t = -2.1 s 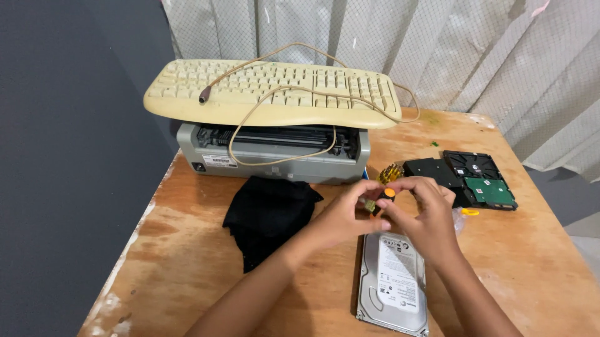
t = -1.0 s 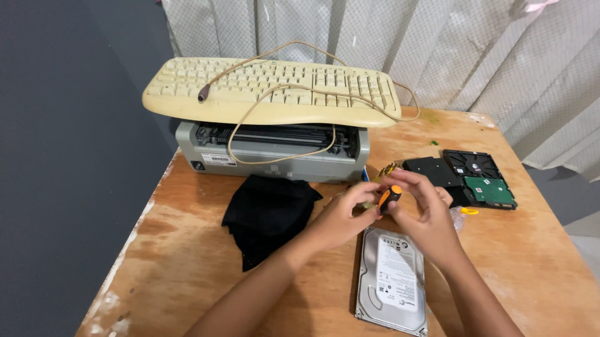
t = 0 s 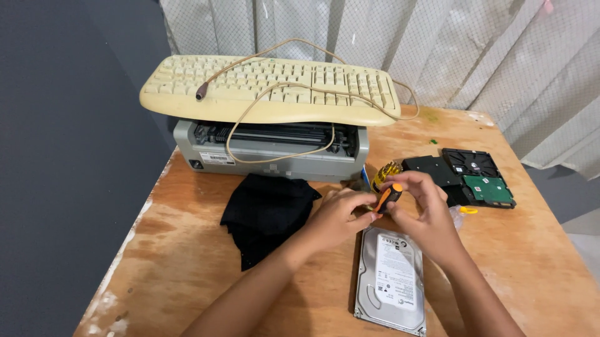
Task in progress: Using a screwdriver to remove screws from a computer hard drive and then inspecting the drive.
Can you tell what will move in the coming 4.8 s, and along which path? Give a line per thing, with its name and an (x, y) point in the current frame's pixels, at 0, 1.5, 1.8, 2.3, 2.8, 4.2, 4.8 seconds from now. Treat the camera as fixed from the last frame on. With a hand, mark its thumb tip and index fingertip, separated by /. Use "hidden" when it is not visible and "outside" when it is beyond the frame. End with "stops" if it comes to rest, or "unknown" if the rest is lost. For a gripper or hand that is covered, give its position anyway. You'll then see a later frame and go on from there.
silver and black hard drive: (390, 279) (381, 284) (372, 271) (355, 218) (359, 215) (364, 232) (354, 229)
orange and black screwdriver: (386, 200) (478, 189) (499, 189) (436, 282) (426, 279) stops
left hand: (375, 215)/(381, 200) (374, 286)/(394, 229) (359, 250)/(360, 215) (323, 203)/(312, 183) (321, 204)/(313, 190) (367, 264)/(322, 188) (370, 275)/(318, 194)
right hand: (386, 206)/(393, 175) (454, 178)/(472, 154) (481, 176)/(520, 158) (419, 271)/(403, 254) (397, 265)/(412, 192) (380, 265)/(363, 224) (365, 271)/(350, 226)

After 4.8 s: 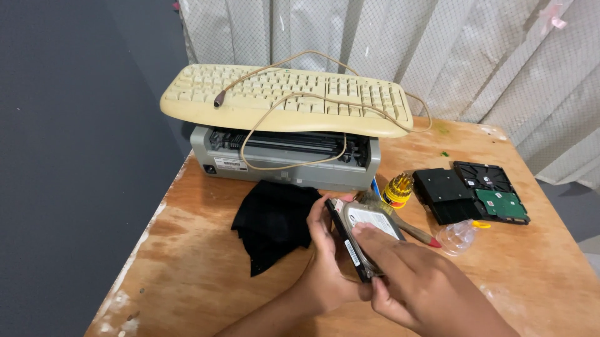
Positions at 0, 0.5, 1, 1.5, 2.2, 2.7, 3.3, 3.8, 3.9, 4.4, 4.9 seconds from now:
silver and black hard drive: (366, 236) (362, 236) (363, 239) (388, 237) (389, 254) (377, 232) (358, 222) (348, 260) (351, 261) (358, 263) (359, 256)
orange and black screwdriver: (441, 286) (441, 286) (441, 286) (441, 286) (441, 286) (441, 286) (437, 290) (557, 230) (545, 240) (489, 231) (474, 227)
left hand: (381, 283)/(331, 201) (383, 284)/(328, 202) (384, 290)/(328, 202) (367, 250)/(352, 193) (368, 255)/(356, 191) (352, 235)/(347, 198) (334, 224)/(331, 192) (332, 234)/(337, 206) (336, 233)/(343, 209) (340, 241)/(346, 212) (335, 233)/(339, 203)
right hand: (375, 279)/(361, 233) (372, 273)/(357, 237) (377, 283)/(363, 249) (429, 242)/(418, 208) (441, 212)/(414, 198) (437, 261)/(434, 259) (422, 291)/(427, 273) (527, 242)/(552, 211) (514, 255)/(549, 223) (459, 257)/(495, 235) (452, 255)/(486, 212)

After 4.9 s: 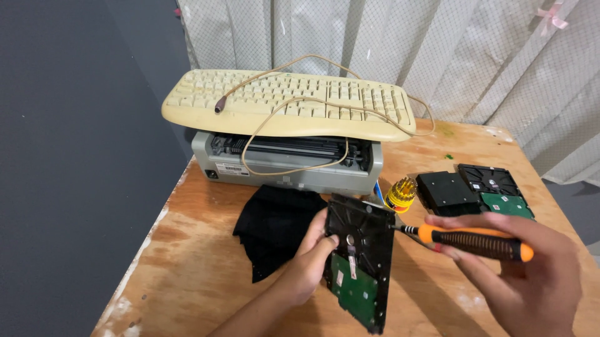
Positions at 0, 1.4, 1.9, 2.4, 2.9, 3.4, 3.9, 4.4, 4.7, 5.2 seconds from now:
silver and black hard drive: (359, 260) (359, 240) (364, 234) (384, 243) (379, 223) (363, 213) (360, 218) (354, 212) (355, 215) (338, 231)
orange and black screwdriver: (464, 241) (477, 211) (399, 249) hidden hidden hidden (403, 263) stops
left hand: (335, 237)/(339, 207) (330, 230)/(323, 200) (333, 232)/(332, 208) (339, 238)/(352, 225) (351, 233)/(381, 219) (363, 242)/(365, 206) (372, 268)/(361, 198) (379, 273)/(336, 202) (372, 270)/(341, 204) (365, 293)/(351, 199)
right hand: (452, 261)/(486, 218) (473, 213)/(500, 190) (402, 260)/(409, 259) (398, 261)/(393, 233) (401, 259)/(397, 238) (374, 276)/(366, 231) (384, 280)/(371, 233) (383, 273)/(372, 231) (380, 285)/(371, 222) (375, 296)/(358, 237)

